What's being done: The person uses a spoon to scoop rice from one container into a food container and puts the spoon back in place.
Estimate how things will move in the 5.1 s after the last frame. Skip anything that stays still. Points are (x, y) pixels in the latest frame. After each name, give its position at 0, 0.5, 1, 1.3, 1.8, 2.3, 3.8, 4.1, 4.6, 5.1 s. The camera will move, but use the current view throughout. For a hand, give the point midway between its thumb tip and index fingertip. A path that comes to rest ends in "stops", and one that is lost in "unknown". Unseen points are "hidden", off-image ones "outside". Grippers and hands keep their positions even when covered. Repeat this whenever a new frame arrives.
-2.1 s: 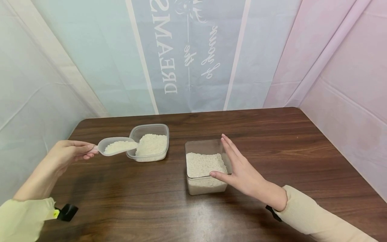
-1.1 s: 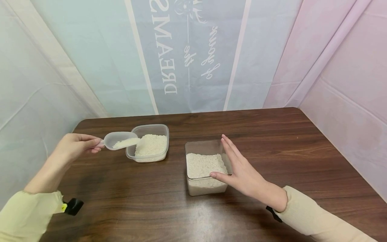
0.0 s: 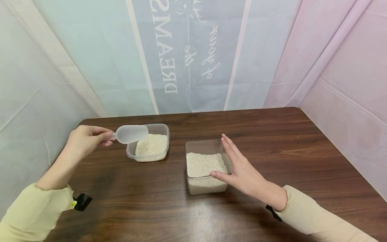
translucent plastic scoop: (130, 134) (140, 132) (151, 131) (157, 131) (168, 132) (177, 136) (193, 144) (197, 147) (198, 152) (197, 155)
left hand: (113, 134) (122, 132) (133, 131) (139, 131) (150, 131) (160, 134) (181, 141) (187, 142) (192, 146) (189, 148)

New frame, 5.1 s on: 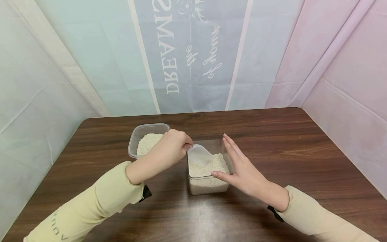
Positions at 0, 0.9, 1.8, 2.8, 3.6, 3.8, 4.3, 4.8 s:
translucent plastic scoop: (199, 155) (201, 163) (204, 165) (208, 163) (208, 162) (208, 162) (207, 160) (206, 158)
left hand: (191, 147) (195, 155) (203, 158) (204, 158) (200, 157) (199, 158) (194, 157) (190, 155)

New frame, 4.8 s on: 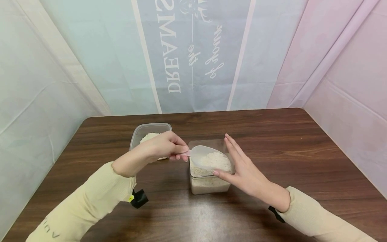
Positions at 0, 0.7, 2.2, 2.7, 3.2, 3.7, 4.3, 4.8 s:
translucent plastic scoop: (207, 157) (203, 152) (182, 132) (175, 128) (166, 126) (158, 125) (151, 127) (148, 132)
left hand: (191, 155) (183, 151) (163, 134) (156, 132) (148, 130) (141, 129) (133, 131) (131, 134)

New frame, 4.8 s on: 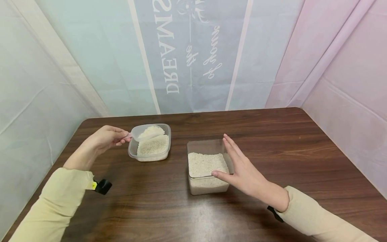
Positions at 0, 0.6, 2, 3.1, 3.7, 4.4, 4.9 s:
translucent plastic scoop: (146, 132) (145, 137) (137, 140) (152, 129) (167, 130) (184, 139) (195, 146)
left hand: (130, 135) (129, 138) (123, 142) (136, 131) (151, 132) (169, 139) (179, 147)

